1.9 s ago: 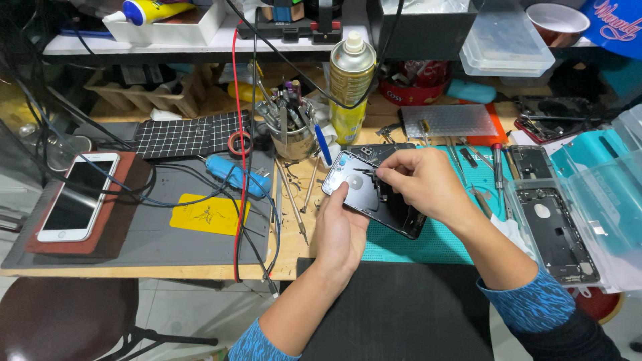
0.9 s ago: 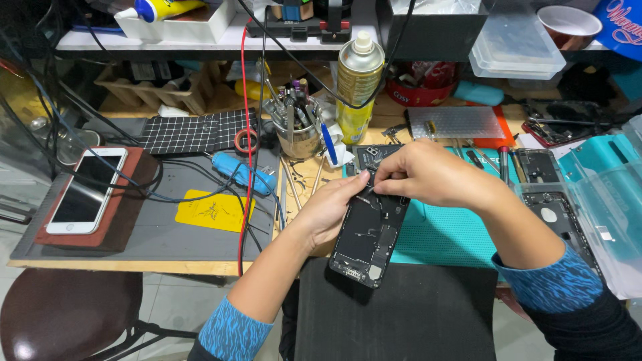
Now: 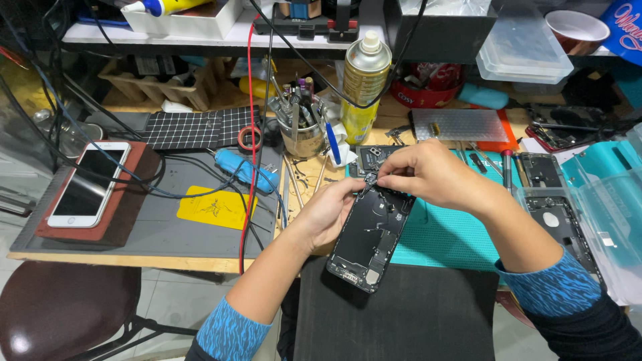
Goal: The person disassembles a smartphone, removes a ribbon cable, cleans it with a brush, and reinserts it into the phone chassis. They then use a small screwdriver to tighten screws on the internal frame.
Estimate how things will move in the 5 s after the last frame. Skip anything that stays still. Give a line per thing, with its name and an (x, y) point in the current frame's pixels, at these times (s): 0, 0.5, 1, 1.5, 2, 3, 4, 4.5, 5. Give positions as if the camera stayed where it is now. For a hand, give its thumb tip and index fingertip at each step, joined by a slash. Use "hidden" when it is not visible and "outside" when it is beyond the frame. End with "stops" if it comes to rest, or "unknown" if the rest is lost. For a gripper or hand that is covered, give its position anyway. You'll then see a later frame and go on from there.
black smartphone chassis: (370, 235) (367, 235) (366, 237) (368, 238) (367, 239) (364, 240) (362, 245) (365, 246) (367, 248)
thin black ribbon cable: (381, 197) (381, 199) (381, 202) (381, 202) (381, 206) (378, 212) (384, 212) stops
left hand: (361, 183)/(378, 188) (367, 191)/(380, 183) (363, 191)/(377, 182) (362, 192)/(382, 183) (366, 205)/(385, 192) (365, 204)/(388, 191) (366, 206)/(388, 195) (365, 205)/(389, 192) (357, 205)/(386, 189)
right hand: (383, 184)/(383, 178) (381, 183)/(383, 177) (381, 189)/(380, 181) (380, 187)/(381, 180) (380, 193)/(379, 185) (375, 197)/(376, 188) (378, 198)/(377, 190) stops

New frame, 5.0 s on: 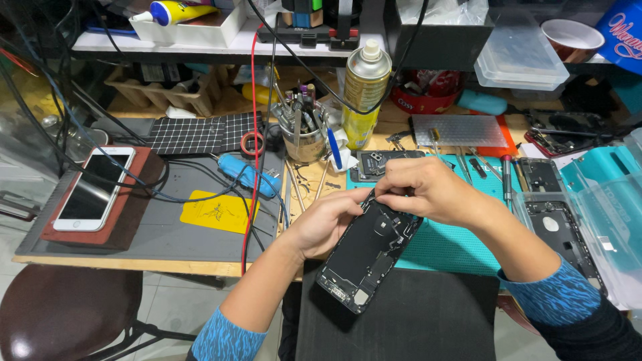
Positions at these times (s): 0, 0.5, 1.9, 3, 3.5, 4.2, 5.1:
black smartphone chassis: (369, 252) (371, 253) (372, 252) (369, 242) (368, 239) (369, 237) (376, 229)
left hand: (359, 209)/(388, 193) (361, 221)/(393, 200) (368, 211)/(392, 201) (375, 199)/(393, 187) (370, 196)/(383, 178) (369, 197)/(375, 170) (379, 196)/(375, 188)
right hand: (384, 202)/(380, 195) (386, 202)/(381, 195) (384, 203)/(381, 196) (383, 196)/(388, 188) (385, 190)/(379, 184) (380, 191)/(375, 191) (388, 184)/(387, 185)

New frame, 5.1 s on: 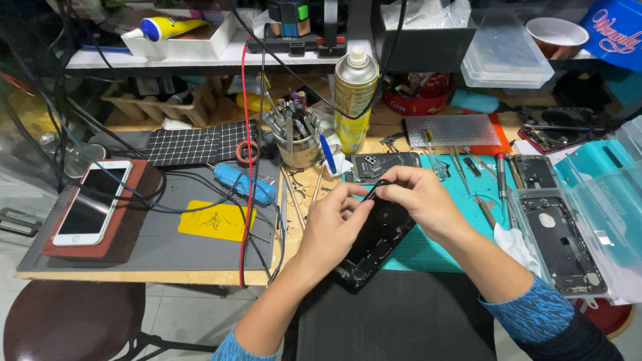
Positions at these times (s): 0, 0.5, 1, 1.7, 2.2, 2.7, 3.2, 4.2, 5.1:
black smartphone chassis: (369, 237) (361, 229) (350, 226) (353, 229) (350, 230) (352, 224) (380, 209) (337, 189) (340, 189)
small brass-coloured screwdriver: hidden hidden hidden hidden hidden hidden hidden (506, 164) (498, 141)
left hand: (370, 203)/(366, 195) (361, 197)/(359, 195) (362, 197)/(358, 196) (368, 203)/(362, 200) (373, 204)/(363, 200) (371, 193)/(356, 198) (392, 167)/(380, 179) (340, 143)/(332, 160) (339, 143)/(332, 156)
right hand: (380, 191)/(379, 192) (381, 195)/(372, 190) (388, 193)/(377, 189) (383, 200)/(380, 197) (382, 200)/(382, 192) (394, 180)/(383, 176) (505, 167)/(503, 161) (504, 148)/(503, 142) (497, 132)/(494, 140)

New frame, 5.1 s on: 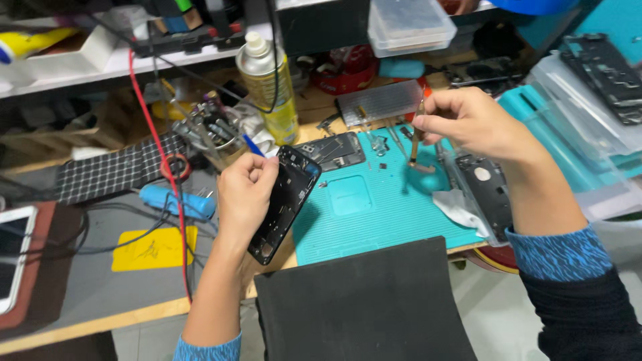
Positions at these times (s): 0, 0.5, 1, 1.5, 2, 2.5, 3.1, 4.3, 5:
black smartphone chassis: (284, 205) (270, 200) (275, 201) (278, 197) (284, 199) (286, 198) (277, 200) (264, 198) (313, 200)
small brass-coloured screwdriver: (417, 130) (369, 172) (367, 178) (371, 174) (366, 181) (379, 179) (363, 174) (357, 181) (350, 178)
left hand: (272, 160)/(270, 174) (250, 162)/(249, 174) (255, 170)/(246, 170) (257, 184)/(256, 178) (259, 191)/(266, 178) (262, 193)/(270, 189) (254, 194)/(262, 188) (248, 194)/(252, 178) (305, 201)/(302, 188)
right hand: (415, 123)/(415, 130) (360, 178)/(360, 171) (362, 186)/(357, 179) (364, 181)/(356, 173) (358, 188)/(357, 180) (374, 185)/(373, 178) (351, 180)/(353, 175) (348, 188)/(344, 183) (342, 188)/(340, 175)

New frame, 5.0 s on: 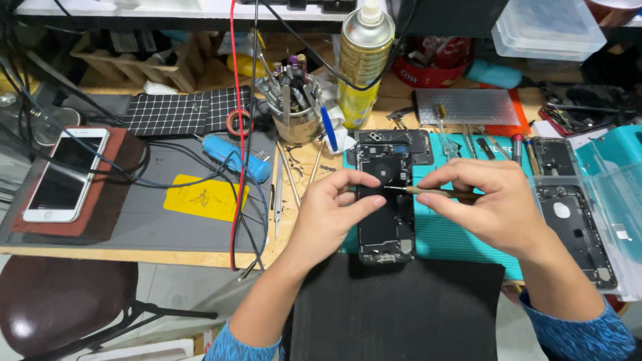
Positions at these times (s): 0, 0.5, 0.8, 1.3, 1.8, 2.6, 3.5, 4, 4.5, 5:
black smartphone chassis: (385, 204) (387, 205) (387, 207) (385, 208) (383, 208) (383, 208) (375, 226) (368, 231) stops
small brass-coloured screwdriver: (436, 193) (431, 197) (431, 200) (432, 199) (432, 200) (432, 201) (431, 199) (410, 190) (404, 190) (404, 191)
left hand: (378, 203)/(375, 187) (378, 203)/(375, 193) (377, 204)/(374, 199) (378, 204)/(375, 201) (377, 203)/(373, 201) (379, 204)/(375, 201) (365, 204)/(350, 190) (357, 203)/(360, 172) stops
right hand: (425, 200)/(425, 187) (419, 206)/(419, 193) (417, 208)/(417, 195) (418, 209)/(418, 195) (417, 208)/(414, 193) (417, 209)/(414, 197) (417, 206)/(414, 190) (404, 195)/(402, 182) (399, 198)/(396, 185) (399, 197)/(396, 185)

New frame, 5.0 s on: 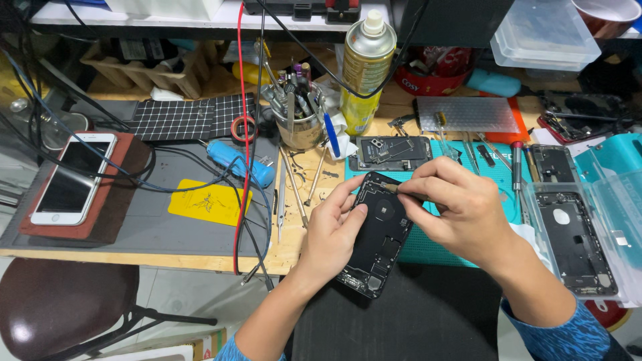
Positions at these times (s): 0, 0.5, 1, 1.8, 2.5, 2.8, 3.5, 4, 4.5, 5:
black smartphone chassis: (374, 235) (371, 240) (372, 245) (368, 244) (364, 240) (363, 242) stops
small brass-coloured screwdriver: (409, 193) (400, 198) (398, 202) (398, 200) (395, 198) (395, 197) (396, 203) stops
left hand: (364, 207)/(367, 178) (358, 191)/(367, 189) (355, 191)/(368, 172) (354, 190)/(369, 176) (354, 187)/(367, 169) (355, 190)/(369, 170) (350, 190)/(364, 173) (351, 193)/(365, 169) (350, 201)/(365, 170) (346, 197)/(362, 168)
right hand: (404, 199)/(402, 187) (395, 208)/(395, 194) (390, 211)/(390, 195) (388, 208)/(384, 187) (382, 207)/(388, 187) (382, 207)/(390, 187) (381, 208)/(389, 190) (380, 208)/(392, 197) (384, 211)/(391, 199) (389, 213)/(393, 197)

